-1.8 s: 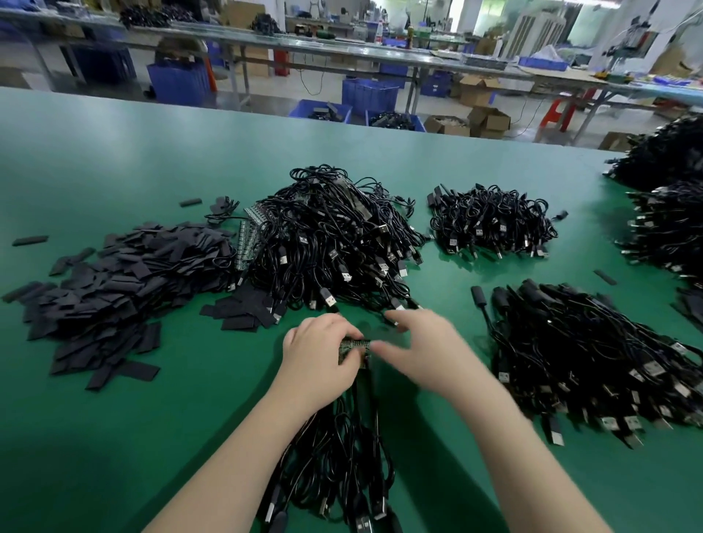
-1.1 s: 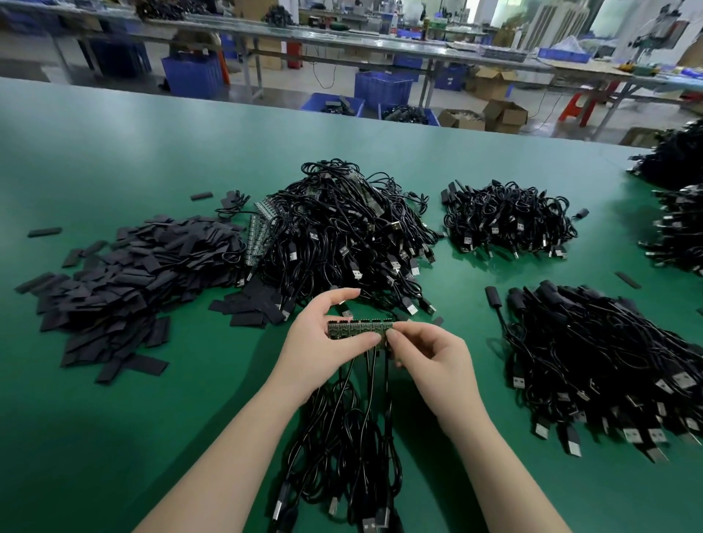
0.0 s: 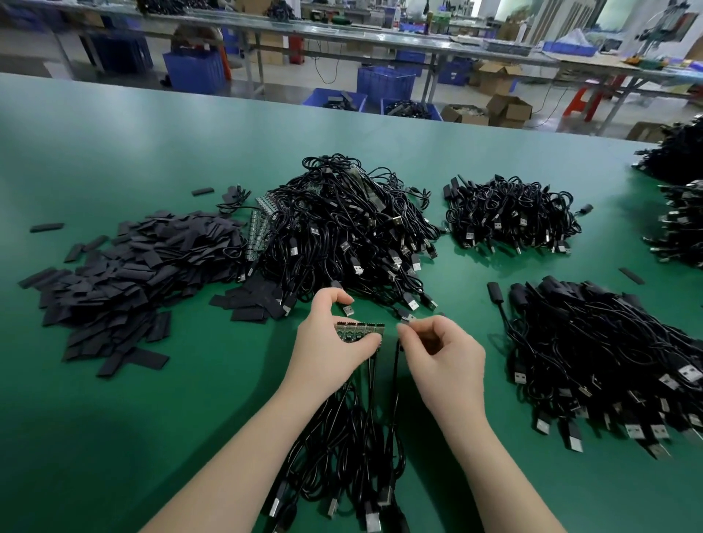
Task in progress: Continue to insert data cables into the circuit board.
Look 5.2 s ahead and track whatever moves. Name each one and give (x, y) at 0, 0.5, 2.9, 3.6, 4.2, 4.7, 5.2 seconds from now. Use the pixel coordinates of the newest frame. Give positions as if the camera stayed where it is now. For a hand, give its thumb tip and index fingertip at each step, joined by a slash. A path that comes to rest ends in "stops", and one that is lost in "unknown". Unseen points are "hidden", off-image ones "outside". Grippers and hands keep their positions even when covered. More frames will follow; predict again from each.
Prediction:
black USB cable with small circuit board: (395, 423) (428, 293) (314, 342) (312, 347) stops
flat black sleeve: hidden hidden (393, 289) (393, 324) (391, 317) (396, 320) (399, 320)
left hand: (378, 335)/(354, 300) (337, 281)/(334, 260) (368, 314)/(371, 294) (380, 327)/(382, 305) (374, 323)/(379, 307) (375, 324)/(382, 315) (378, 323)/(384, 317)
right hand: (401, 326)/(401, 333) (455, 240)/(463, 237) (392, 269)/(401, 257) (396, 319)/(402, 310) (384, 325)/(388, 308) (384, 329)/(388, 312) (389, 325)/(391, 319)

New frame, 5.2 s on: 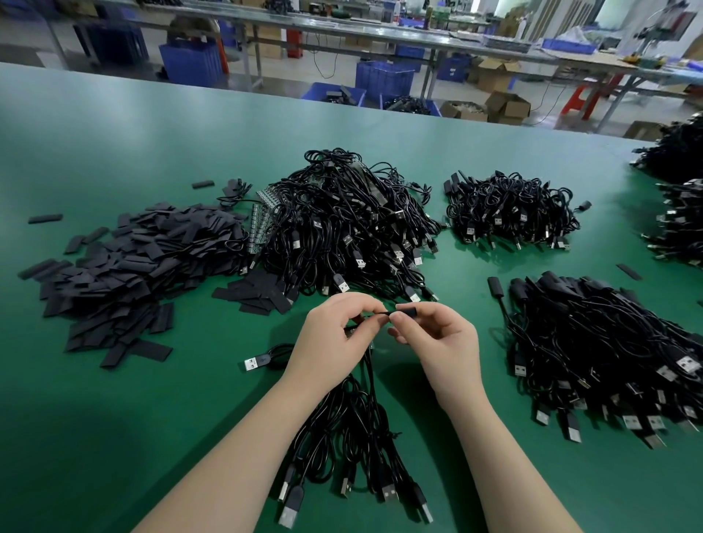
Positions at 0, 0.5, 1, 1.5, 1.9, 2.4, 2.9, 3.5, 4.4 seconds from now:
black USB cable with small circuit board: (317, 340) (320, 338) (321, 336) (321, 336) (324, 336) (325, 336) (330, 339) stops
flat black sleeve: (402, 313) (413, 307) (416, 306) (412, 310) stops
left hand: (381, 315)/(387, 310) (386, 321)/(390, 302) (381, 314)/(387, 296) (378, 316)/(389, 298) (383, 321)/(395, 300) (386, 326)/(398, 305) (398, 326)/(398, 295) (387, 323)/(389, 309) (384, 322)/(389, 307)
right hand: (392, 318)/(395, 312) (412, 306)/(413, 312) (408, 304)/(412, 311) (403, 311)/(406, 312) (402, 315)/(404, 311) (401, 319)/(403, 314) (399, 317)/(396, 318) (401, 307)/(400, 312) (394, 313)/(401, 302)

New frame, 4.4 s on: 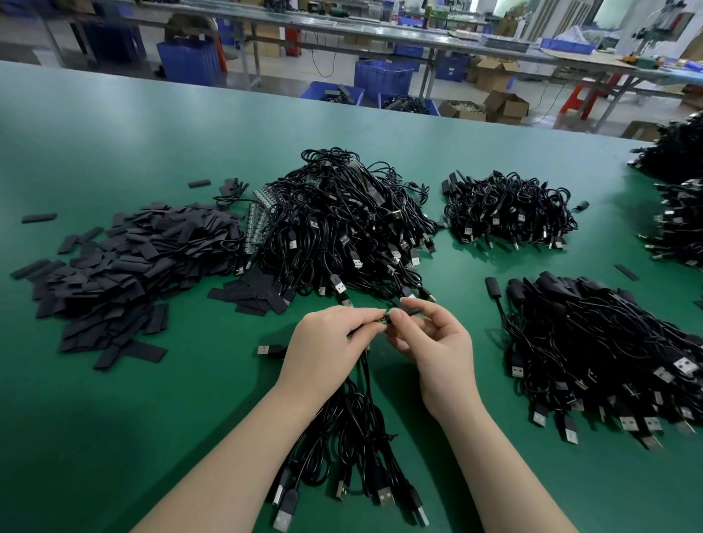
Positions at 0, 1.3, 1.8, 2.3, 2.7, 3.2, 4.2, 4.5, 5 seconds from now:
right hand: (391, 314)/(398, 303) (393, 313)/(395, 304) (394, 313)/(397, 306) (386, 316)/(393, 307) (405, 306)/(397, 304) (402, 306)/(413, 284) (403, 308)/(409, 289) (397, 310)/(406, 290) (412, 305)/(406, 292)

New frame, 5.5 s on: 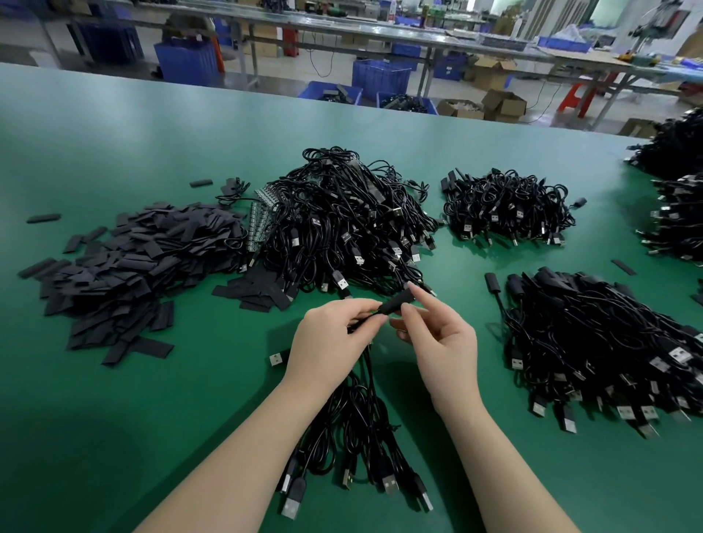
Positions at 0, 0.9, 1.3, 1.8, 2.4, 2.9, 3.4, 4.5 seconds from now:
black USB cable with small circuit board: (337, 333) (343, 334) (369, 330) (415, 326) (549, 338) hidden hidden hidden
flat black sleeve: (395, 301) (405, 311) (437, 295) (488, 279) hidden hidden hidden hidden
left hand: (380, 317)/(386, 305) (383, 323)/(391, 311) (395, 332)/(393, 312) (372, 306)/(383, 293) (348, 293)/(359, 280) (332, 298)/(344, 288) (341, 299)/(354, 291) (373, 303)/(368, 279)
right hand: (405, 307)/(410, 281) (401, 313)/(400, 305) (417, 303)/(418, 310) (457, 288)/(441, 299) (543, 288)/(571, 281) (350, 325)/(372, 314) (343, 354)/(362, 323) (377, 311)/(375, 309)

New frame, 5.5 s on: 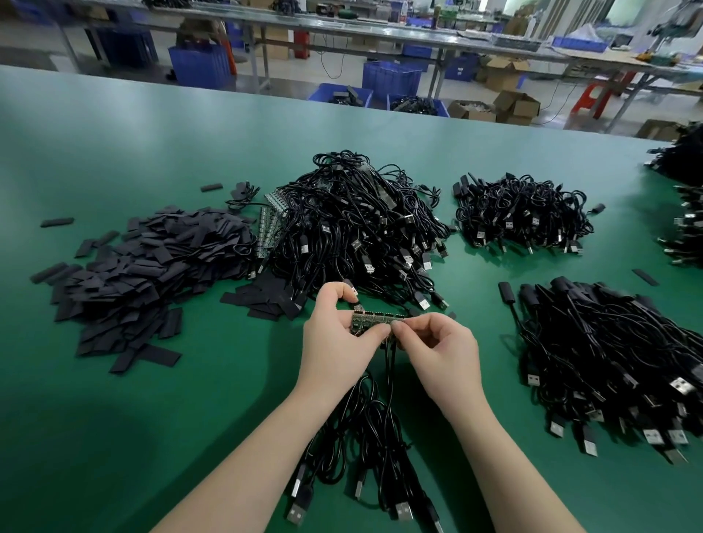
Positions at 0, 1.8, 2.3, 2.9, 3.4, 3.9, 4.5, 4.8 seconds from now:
black USB cable with small circuit board: (393, 418) hidden hidden (308, 339) stops
right hand: (394, 323)/(396, 331) (259, 304)/(252, 295) (257, 302)/(251, 304) (404, 305)/(409, 302) (405, 316)/(409, 311) (404, 316)/(405, 308) stops

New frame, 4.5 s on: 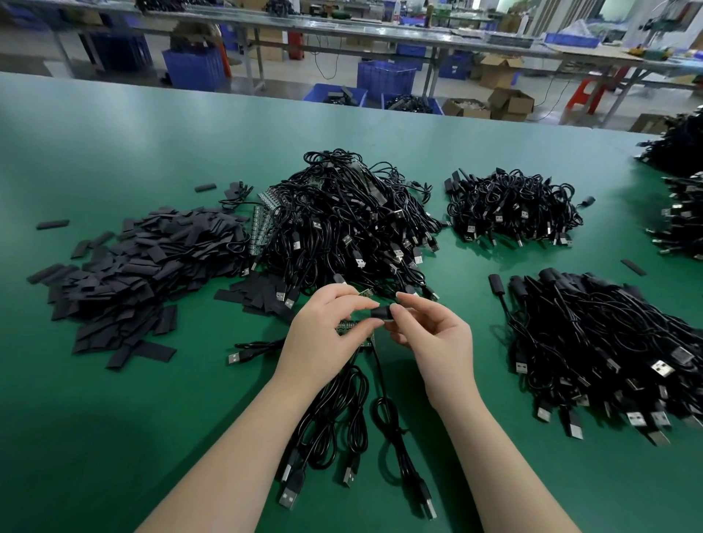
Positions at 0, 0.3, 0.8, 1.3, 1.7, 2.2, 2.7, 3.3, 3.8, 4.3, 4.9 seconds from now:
flat black sleeve: (383, 313) (382, 313) (386, 311) (392, 313) (393, 311) (412, 301) stops
left hand: (377, 320)/(377, 302) (376, 318)/(376, 304) (370, 315)/(375, 306) (373, 316)/(377, 311) (376, 315)/(382, 306) (369, 310)/(377, 287) (365, 310)/(373, 299) (367, 311)/(376, 303) stops
right hand: (392, 309)/(393, 297) (392, 312)/(393, 299) (386, 311)/(389, 292) (380, 316)/(383, 308) (377, 315)/(379, 308) (401, 301)/(402, 311) (391, 304)/(394, 302) (392, 306)/(396, 302) (398, 302)/(394, 303) stops

